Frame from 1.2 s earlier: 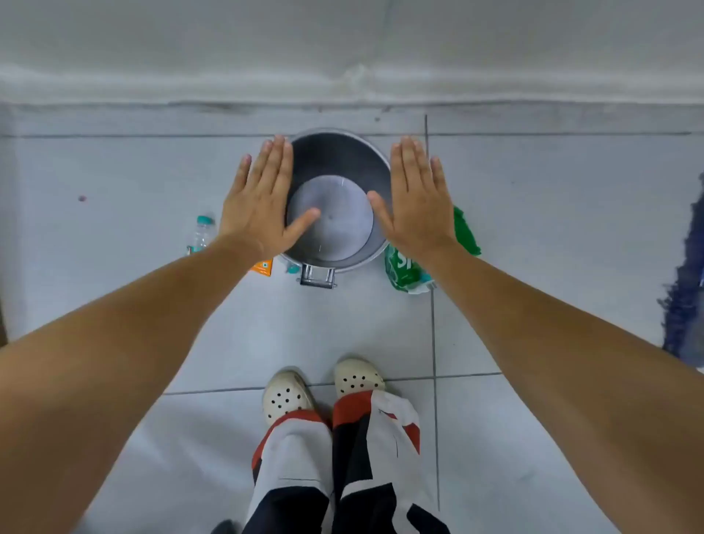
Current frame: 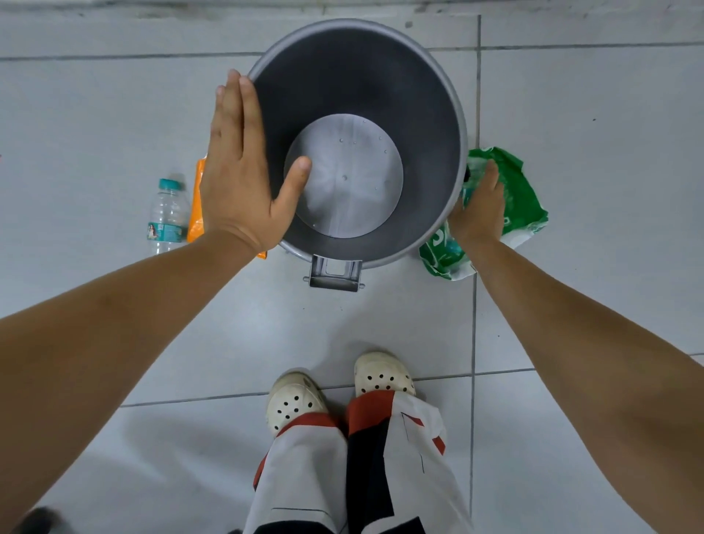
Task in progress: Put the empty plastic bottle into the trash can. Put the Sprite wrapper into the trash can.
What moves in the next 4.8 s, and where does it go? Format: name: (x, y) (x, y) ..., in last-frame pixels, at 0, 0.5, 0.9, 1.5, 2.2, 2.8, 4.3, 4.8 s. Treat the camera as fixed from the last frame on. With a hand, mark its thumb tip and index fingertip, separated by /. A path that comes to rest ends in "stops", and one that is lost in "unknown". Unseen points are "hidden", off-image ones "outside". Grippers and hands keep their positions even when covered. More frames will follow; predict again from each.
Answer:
clear plastic bottle with teal cap: hidden (442, 128) (377, 163) (352, 135) (352, 135) (352, 135) hidden hidden
green Sprite wrapper: (506, 209) (506, 209) (506, 209) (506, 209) (491, 206) (530, 5) (332, 151) (332, 151)
left hand: (299, 147)/(238, 81) (301, 145)/(240, 80) (301, 147)/(239, 81) (300, 150)/(241, 83) (305, 146)/(245, 83) (302, 143)/(245, 86) (309, 155)/(250, 84) (202, 164)/(169, 156)
right hand: (456, 194)/(495, 160) (430, 109)/(494, 67) (362, 158)/(404, 104) (461, 173)/(487, 162) (420, 233)/(427, 213) (456, 159)/(471, 105) (393, 135)/(432, 68) (391, 134)/(433, 67)

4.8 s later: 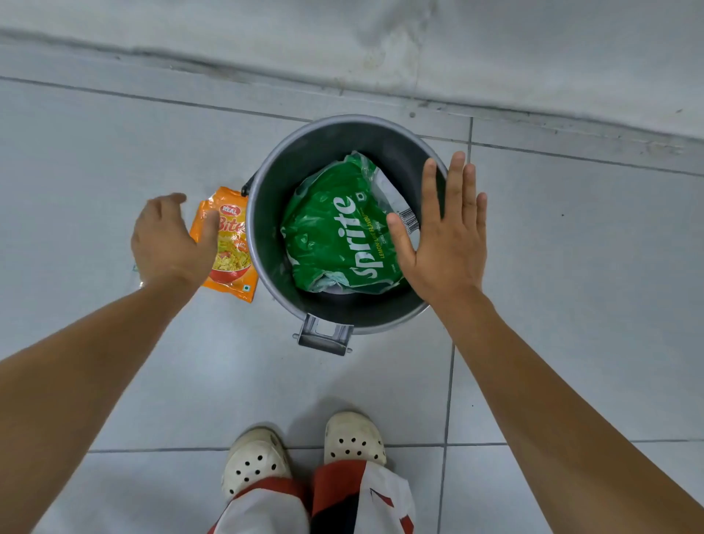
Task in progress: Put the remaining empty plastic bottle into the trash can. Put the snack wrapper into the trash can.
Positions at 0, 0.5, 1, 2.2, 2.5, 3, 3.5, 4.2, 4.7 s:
clear plastic bottle with teal cap: hidden hidden (262, 293) (351, 248) stops
clear plastic bottle with teal cap: (175, 246) (175, 246) (175, 246) (175, 246) (175, 246) (179, 245) (235, 195) (296, 233) (296, 233)
left hand: (209, 209)/(177, 196) (258, 258)/(248, 247) (256, 224)/(245, 212) (179, 233)/(138, 203) (177, 249)/(144, 207) (179, 267)/(166, 228) (235, 203)/(200, 150) (256, 268)/(212, 223) (263, 289)/(226, 260)

